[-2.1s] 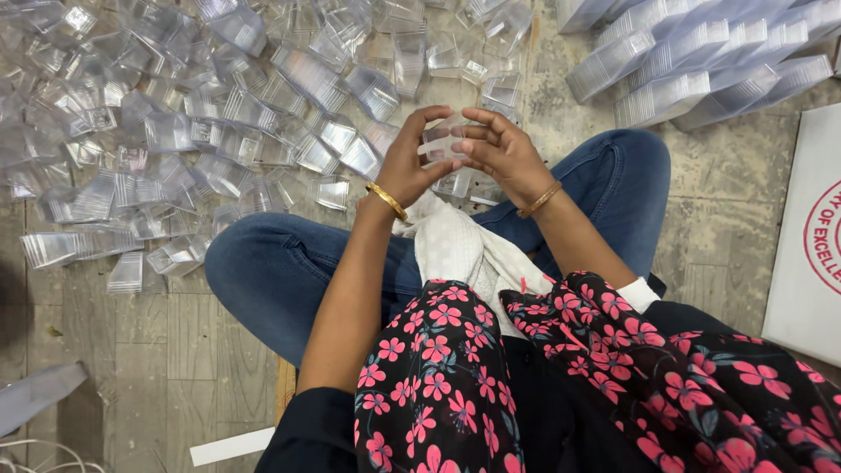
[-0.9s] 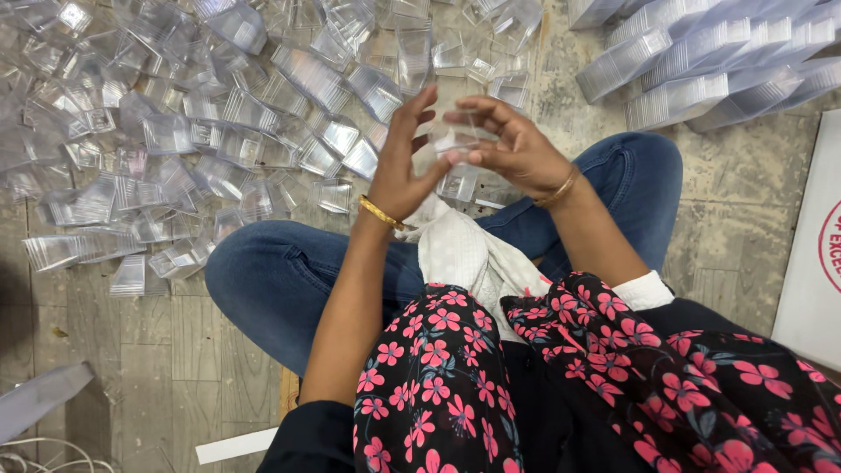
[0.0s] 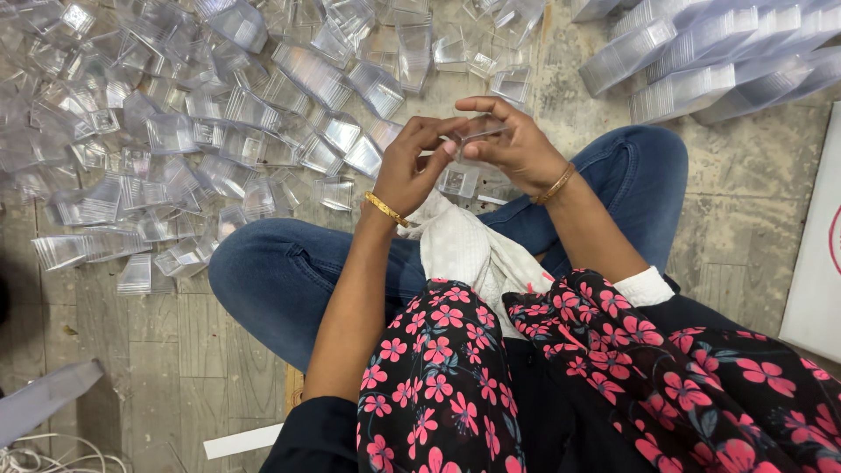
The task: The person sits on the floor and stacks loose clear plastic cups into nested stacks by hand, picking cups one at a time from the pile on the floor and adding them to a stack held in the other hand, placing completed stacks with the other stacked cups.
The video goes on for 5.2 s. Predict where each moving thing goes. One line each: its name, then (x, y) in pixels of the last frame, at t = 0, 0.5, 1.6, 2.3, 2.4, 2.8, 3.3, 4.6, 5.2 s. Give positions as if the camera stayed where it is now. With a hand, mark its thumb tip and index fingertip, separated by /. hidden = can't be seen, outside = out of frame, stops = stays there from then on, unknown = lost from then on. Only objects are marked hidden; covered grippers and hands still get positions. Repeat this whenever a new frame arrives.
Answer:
tall stack of clear plastic cups: hidden hidden hidden (397, 113) (409, 125) (366, 103) (380, 115) (422, 162) (362, 115)
clear plastic cup: (473, 134) (494, 130) hidden hidden hidden hidden hidden hidden hidden
clear plastic cup: hidden hidden (417, 159) (417, 159) (417, 159) (417, 159) (415, 157) (456, 147) hidden
left hand: (454, 144)/(461, 116) (382, 118)/(372, 87) (392, 72)/(373, 43) (410, 109)/(395, 77) (415, 113)/(408, 89) (377, 86)/(365, 77) (394, 89)/(390, 87) (428, 130)/(425, 147) (316, 74)/(351, 79)
right hand: (469, 149)/(461, 103) (476, 143)/(483, 112) (479, 174)/(475, 149) (474, 122)/(472, 116) (442, 127)/(436, 123) (427, 86)/(425, 81) (426, 157)/(432, 141) (475, 181)/(473, 119) (455, 206)/(458, 161)

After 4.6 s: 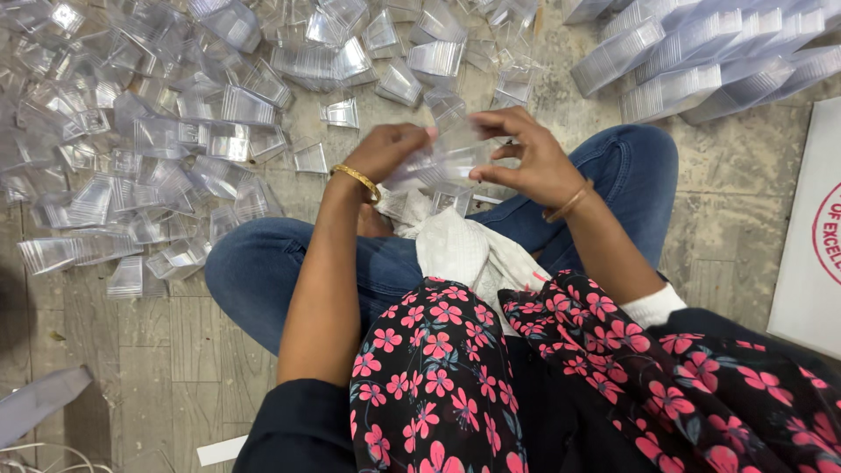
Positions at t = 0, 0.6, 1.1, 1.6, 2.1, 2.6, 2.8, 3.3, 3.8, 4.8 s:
tall stack of clear plastic cups: (420, 163) (361, 117) (422, 200) (403, 186) (423, 171) (345, 129) (384, 139) (359, 129) (411, 161) (391, 165)
clear plastic cup: (352, 60) (352, 60) (352, 60) (352, 60) (352, 60) (352, 60) (352, 60) (342, 69) (442, 123) hidden
left hand: (426, 132)/(422, 148) (317, 77)/(350, 82) (447, 189)/(428, 175) (427, 160)/(400, 156) (431, 148)/(419, 132) (338, 91)/(327, 91) (376, 105)/(364, 94) (356, 96)/(343, 95) (430, 149)/(424, 117) (409, 132)/(402, 132)
right hand: (474, 181)/(472, 120) (452, 206)/(455, 162) (466, 179)/(474, 129) (472, 175)/(473, 159) (458, 148)/(455, 137) (370, 117)/(362, 112) (404, 108)/(397, 103) (354, 70)/(358, 56) (466, 115)/(454, 115) (489, 188)/(489, 134)

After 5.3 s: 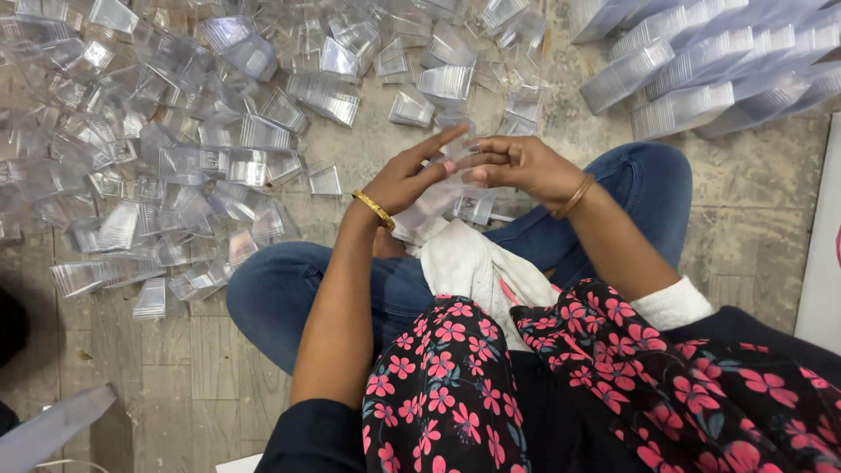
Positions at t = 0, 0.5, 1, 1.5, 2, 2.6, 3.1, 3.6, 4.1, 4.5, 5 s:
tall stack of clear plastic cups: (434, 193) (426, 154) (425, 154) (435, 164) (444, 174) (440, 173) (437, 170) (433, 163) (432, 159) (436, 172) (431, 163)
left hand: (450, 171)/(461, 133) (427, 143)/(429, 102) (423, 136)/(426, 99) (434, 147)/(439, 118) (445, 153)/(460, 133) (445, 155)/(449, 138) (437, 153)/(438, 135) (434, 151)/(424, 131) (434, 143)/(435, 111) (437, 147)/(438, 115) (432, 140)/(434, 108)
right hand: (478, 175)/(462, 150) (487, 97)/(516, 44) (508, 146)/(500, 128) (531, 110)/(529, 105) (535, 154)/(550, 137) (488, 165)/(481, 150) (482, 215)/(475, 196) (536, 93)/(541, 89) (494, 96)/(489, 79) (468, 137)/(461, 138) (496, 115)/(493, 106)

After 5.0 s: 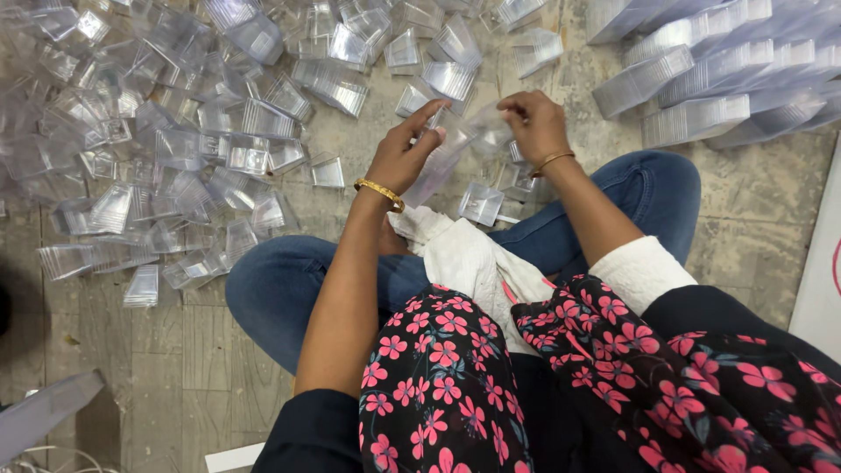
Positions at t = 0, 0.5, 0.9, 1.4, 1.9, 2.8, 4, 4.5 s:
tall stack of clear plastic cups: (438, 160) (446, 169) (441, 165) (421, 167) (418, 159) (451, 184) (436, 165) (447, 183)
short stack of clear plastic cups: (448, 81) (448, 81) (448, 81) (448, 81) (467, 112) (475, 150) hidden hidden
clear plastic cup: (536, 51) (536, 51) (536, 51) (536, 51) (536, 51) (536, 51) (535, 56) (479, 135)
left hand: (440, 137)/(444, 104) (453, 148)/(463, 114) (443, 142)/(453, 115) (424, 118)/(428, 129) (418, 110)/(421, 124) (459, 145)/(469, 126) (437, 121)/(444, 118) (455, 139)/(458, 115)
right hand: (504, 114)/(502, 104) (486, 135)/(477, 125) (496, 165)/(481, 137) (498, 120)/(475, 105) (489, 89)/(489, 83) (481, 135)/(472, 114) (524, 51)/(536, 39) (483, 126)/(477, 126)

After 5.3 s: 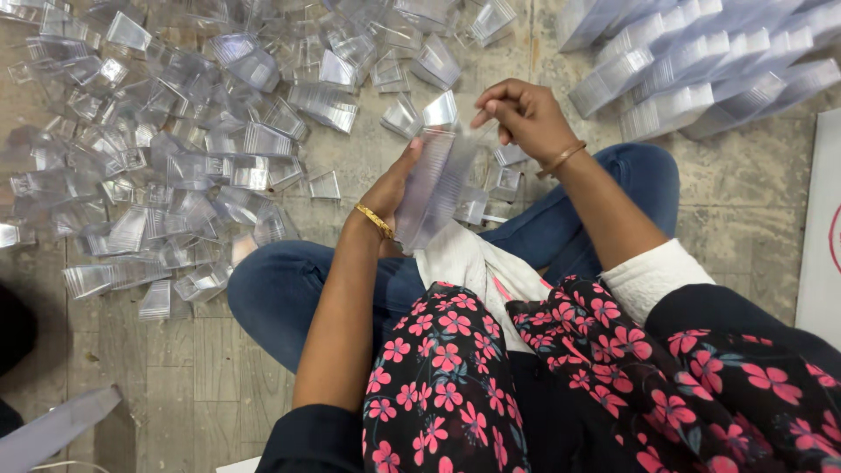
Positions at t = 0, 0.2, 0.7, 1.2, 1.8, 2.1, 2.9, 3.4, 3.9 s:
tall stack of clear plastic cups: (432, 188) (440, 200) (428, 188) (439, 163) (445, 192) (462, 194) (618, 60) (684, 41) hidden
left hand: (418, 138)/(442, 136) (426, 158)/(449, 142) (390, 149)/(417, 128) (396, 145)/(387, 120) (396, 146)/(438, 134) (417, 150)/(451, 140) (394, 148)/(415, 141) (378, 141)/(403, 134) (391, 146)/(397, 136)
right hand: (489, 110)/(485, 108) (481, 142)/(469, 146) (472, 192)/(460, 168) (452, 218)/(474, 166) (441, 260)/(438, 174) (458, 242)/(480, 174) (648, 24)/(652, 51) outside/(717, 24) (524, 140)/(521, 133)

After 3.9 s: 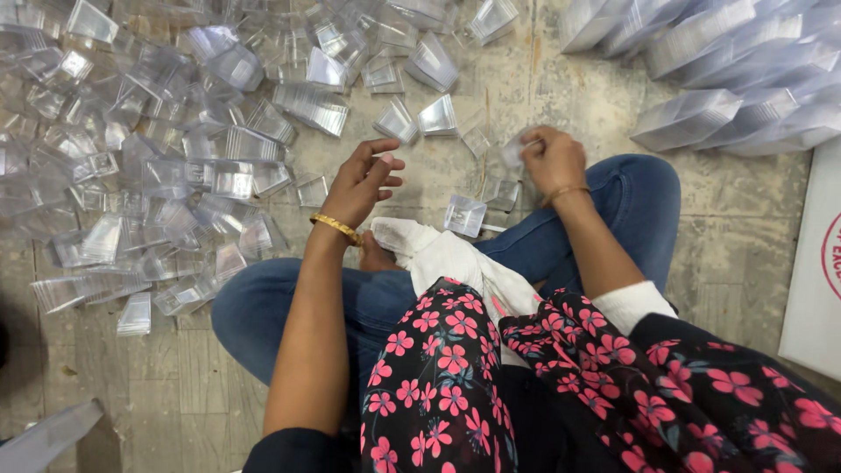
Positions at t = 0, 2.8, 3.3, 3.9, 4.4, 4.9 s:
clear plastic cup: (518, 150) (356, 74) (331, 60) (343, 74) (316, 83) (318, 111)
left hand: (388, 157)/(394, 144) (349, 58)/(354, 58) (315, 40)/(322, 40) (337, 47)/(339, 47) (330, 57)/(325, 58) (342, 89)/(327, 96)

